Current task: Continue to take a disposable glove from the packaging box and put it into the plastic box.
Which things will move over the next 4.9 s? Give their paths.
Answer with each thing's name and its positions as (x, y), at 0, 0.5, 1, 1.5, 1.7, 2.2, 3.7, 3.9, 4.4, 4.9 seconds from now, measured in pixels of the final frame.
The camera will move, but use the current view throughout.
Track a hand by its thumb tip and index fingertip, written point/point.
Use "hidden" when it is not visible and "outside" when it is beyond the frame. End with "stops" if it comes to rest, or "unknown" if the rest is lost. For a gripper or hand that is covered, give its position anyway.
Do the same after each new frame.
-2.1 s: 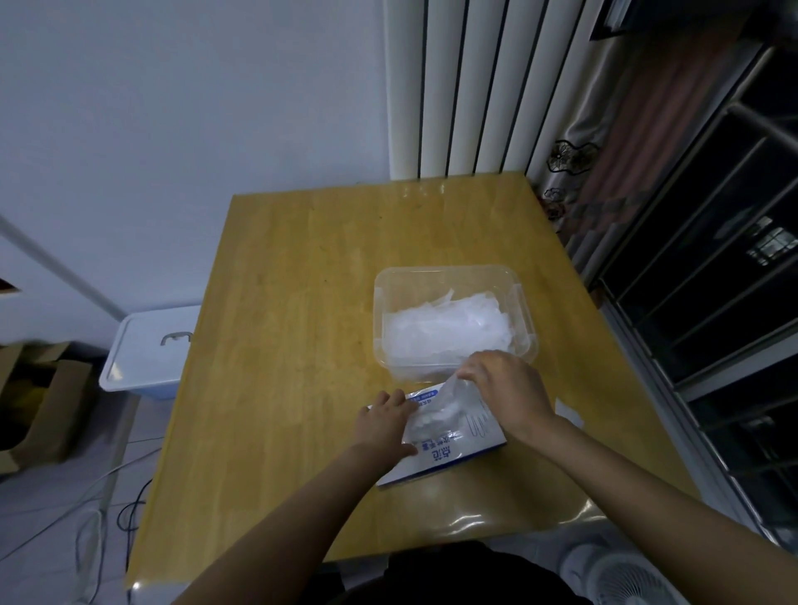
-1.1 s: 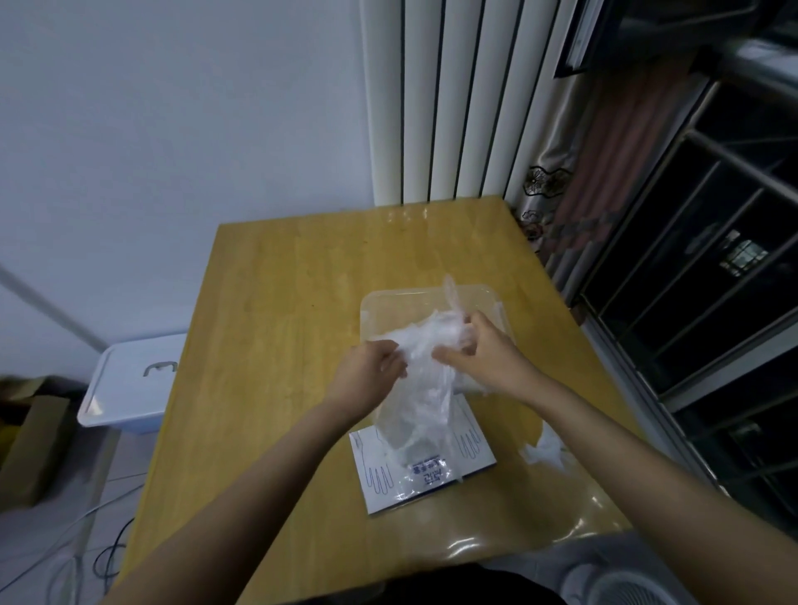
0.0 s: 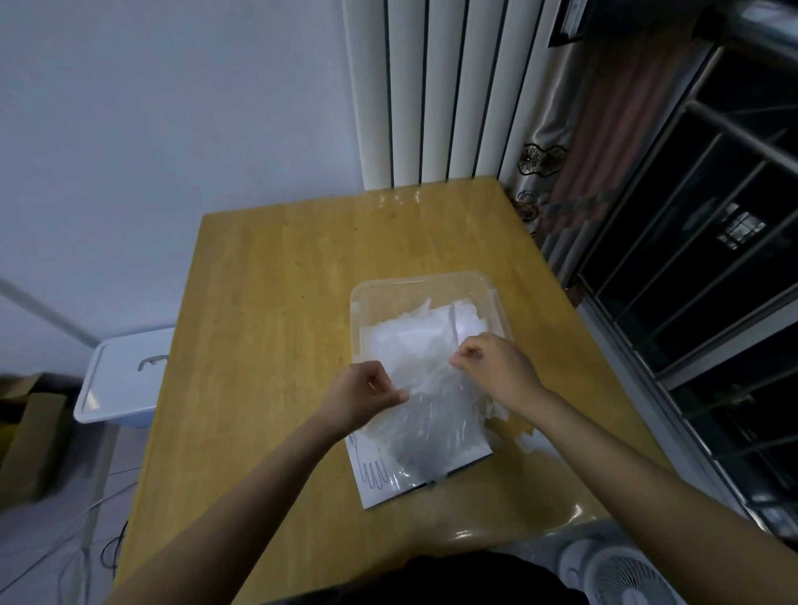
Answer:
clear disposable glove: (430, 397) (446, 387) (447, 390) (434, 340) (430, 329) (427, 328) (422, 339) (428, 336) stops
clear disposable glove: (418, 430) (423, 447) (429, 450) (414, 451) (414, 451) (414, 451) (414, 451) (414, 451) (416, 451) (423, 417)
left hand: (408, 393)/(390, 393) (391, 434)/(415, 427) (417, 483)/(415, 434) (396, 340)/(373, 317) (380, 294)/(384, 307) (377, 293)/(374, 293) (386, 328)/(399, 312) (389, 354)/(405, 347) (394, 452)/(382, 416) (397, 395)/(395, 398)
right hand: (447, 357)/(458, 367) (491, 344)/(500, 366) (482, 351)/(492, 372) (462, 296)/(463, 307) (463, 279)/(462, 290) (464, 287)/(470, 302) (440, 319)/(436, 313) (429, 367)/(427, 370) (435, 414)/(436, 412) (448, 384)/(444, 365)

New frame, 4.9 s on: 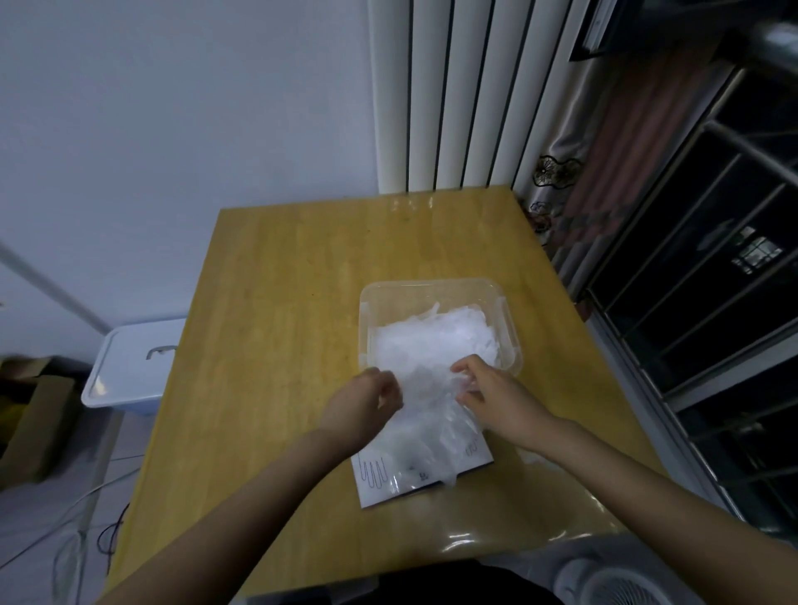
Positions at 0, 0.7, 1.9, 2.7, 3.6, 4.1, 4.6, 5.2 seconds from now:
clear disposable glove: (426, 418) (429, 337) (427, 338) (432, 355) (435, 343) stops
left hand: (402, 395)/(399, 398) (405, 303)/(396, 283) (387, 315)/(390, 296) (402, 373)/(414, 338) (408, 460)/(406, 409) (406, 463)/(405, 409) stops
right hand: (453, 387)/(449, 368) (452, 296)/(447, 314) (453, 301)/(455, 280) (452, 348)/(438, 333) (429, 420)/(429, 422) (440, 406)/(443, 414) (440, 420)/(439, 430) (424, 444)/(437, 413)

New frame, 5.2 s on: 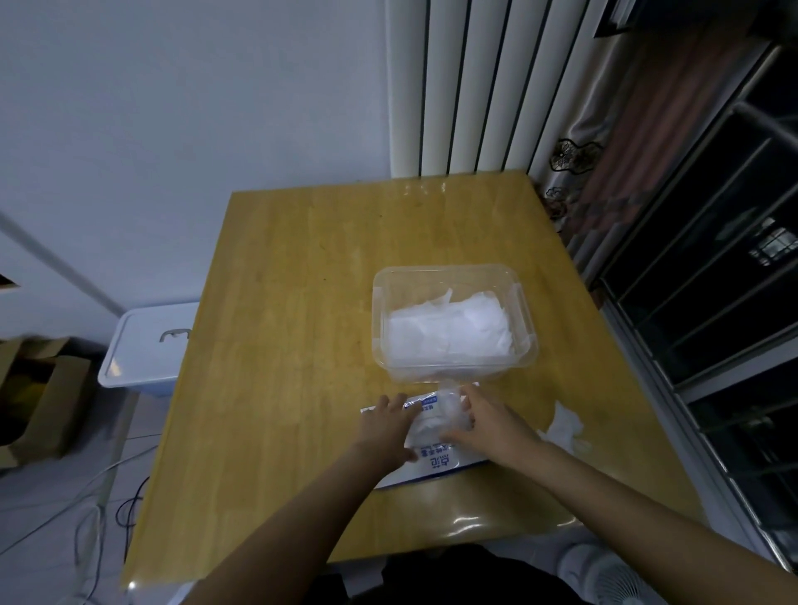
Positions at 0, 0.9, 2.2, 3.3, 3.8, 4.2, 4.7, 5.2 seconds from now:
clear disposable glove: (436, 417) (440, 422) (459, 373) (439, 369) (466, 347) (458, 339) (451, 319) (444, 311)
clear disposable glove: hidden hidden (451, 397) (433, 382) (443, 433) (425, 433) stops
left hand: (418, 451)/(421, 396) (424, 463)/(419, 402) (436, 410)/(426, 387) (439, 382)/(431, 368) (403, 432)/(421, 425) (435, 358)/(422, 335) (418, 304)/(417, 307) (424, 293)/(419, 299)
right hand: (437, 428)/(450, 399) (450, 411)/(450, 388) (500, 335)/(490, 348) (456, 363)/(444, 368) (498, 348)/(490, 357) (495, 338)/(493, 352) (476, 300)/(475, 301) (465, 283)/(459, 285)

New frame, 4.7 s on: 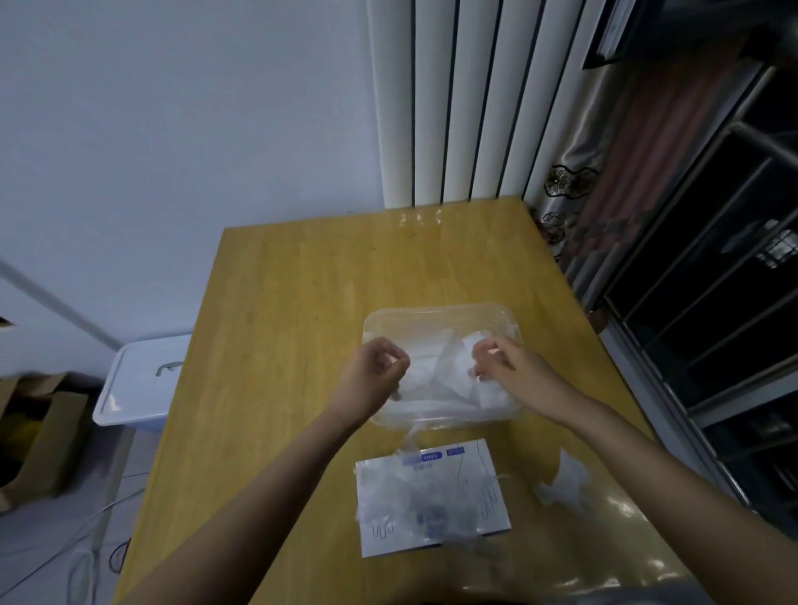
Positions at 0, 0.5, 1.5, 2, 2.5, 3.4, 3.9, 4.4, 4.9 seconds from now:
clear disposable glove: (443, 371) (436, 359) (436, 328) (460, 304) (442, 370) stops
clear disposable glove: (421, 495) (421, 495) (421, 495) (421, 495) (421, 495) (421, 495) (412, 491) (402, 470) (380, 445)
left hand: (407, 357)/(406, 361) (414, 343)/(408, 349) (419, 322)/(411, 297) (409, 296)/(413, 291) (395, 360)/(402, 358) (416, 363)/(427, 342) (402, 499)/(400, 457) (385, 464)/(382, 465) (344, 422)/(344, 424)
right hand: (468, 352)/(468, 349) (458, 330)/(451, 331) (445, 312)/(451, 322) (475, 289)/(461, 285) (417, 380)/(411, 368) (445, 362)/(439, 337) (410, 465)/(420, 439) (420, 432)/(424, 440) (408, 435)/(421, 448)

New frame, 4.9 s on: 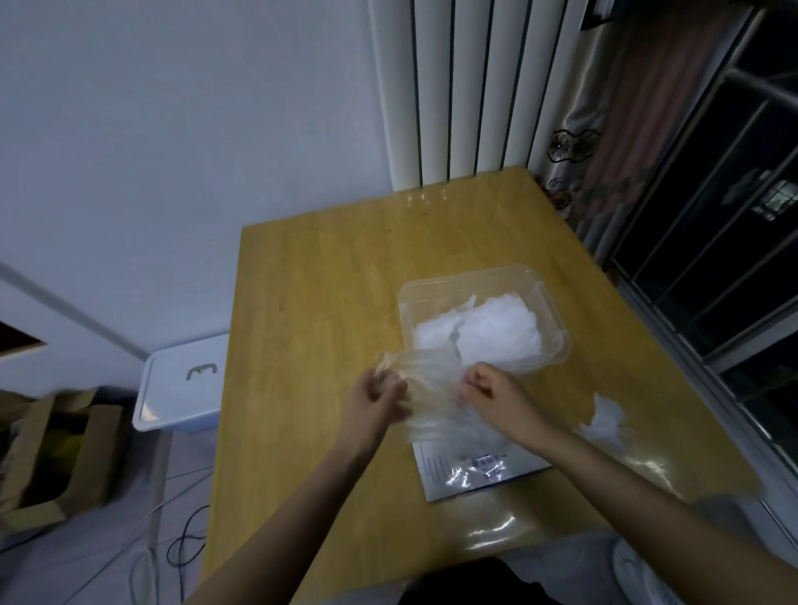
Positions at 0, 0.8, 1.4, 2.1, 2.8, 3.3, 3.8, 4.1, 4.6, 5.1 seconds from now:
clear disposable glove: (434, 397) (487, 324) (471, 329) (472, 337) (479, 334) stops
clear disposable glove: hidden hidden hidden hidden hidden (477, 439) (477, 435) (477, 433) (488, 432) (491, 414)
left hand: (399, 380)/(398, 383) (437, 305)/(429, 312) (427, 327)/(428, 288) (451, 338)/(455, 317) (483, 471)/(477, 404) stops
right hand: (457, 387)/(472, 396) (514, 277)/(524, 293) (482, 307)/(464, 298) (487, 314)/(479, 305) (483, 426)/(476, 418) (486, 426)/(476, 414) (488, 425)/(479, 430) (484, 426)/(473, 411) (492, 401)/(487, 413) (507, 392)/(512, 404)

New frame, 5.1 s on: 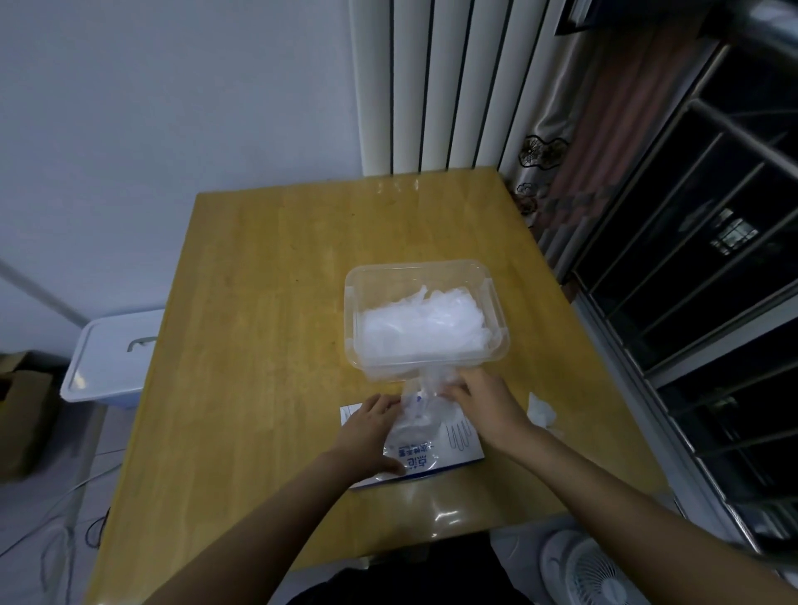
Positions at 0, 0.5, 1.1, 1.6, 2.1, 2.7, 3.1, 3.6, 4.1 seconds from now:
clear disposable glove: (421, 405) (453, 371) (427, 353) (422, 310) (418, 282) (412, 310) (417, 308) (418, 338) (422, 325)
left hand: (412, 465)/(409, 397) (425, 385)/(427, 373) (411, 325)/(411, 348) (419, 340)/(418, 330) (374, 278)/(376, 281) (362, 298)/(367, 270) (393, 315)/(408, 299) (387, 355)/(399, 319) (404, 301)/(409, 291)
right hand: (440, 384)/(443, 397) (458, 354)/(474, 356) (441, 370)/(443, 341) (439, 336)/(446, 343) (462, 288)/(464, 300) (453, 308)/(455, 305) (444, 287)/(446, 264) (440, 331)/(429, 315) (433, 306)/(430, 300)

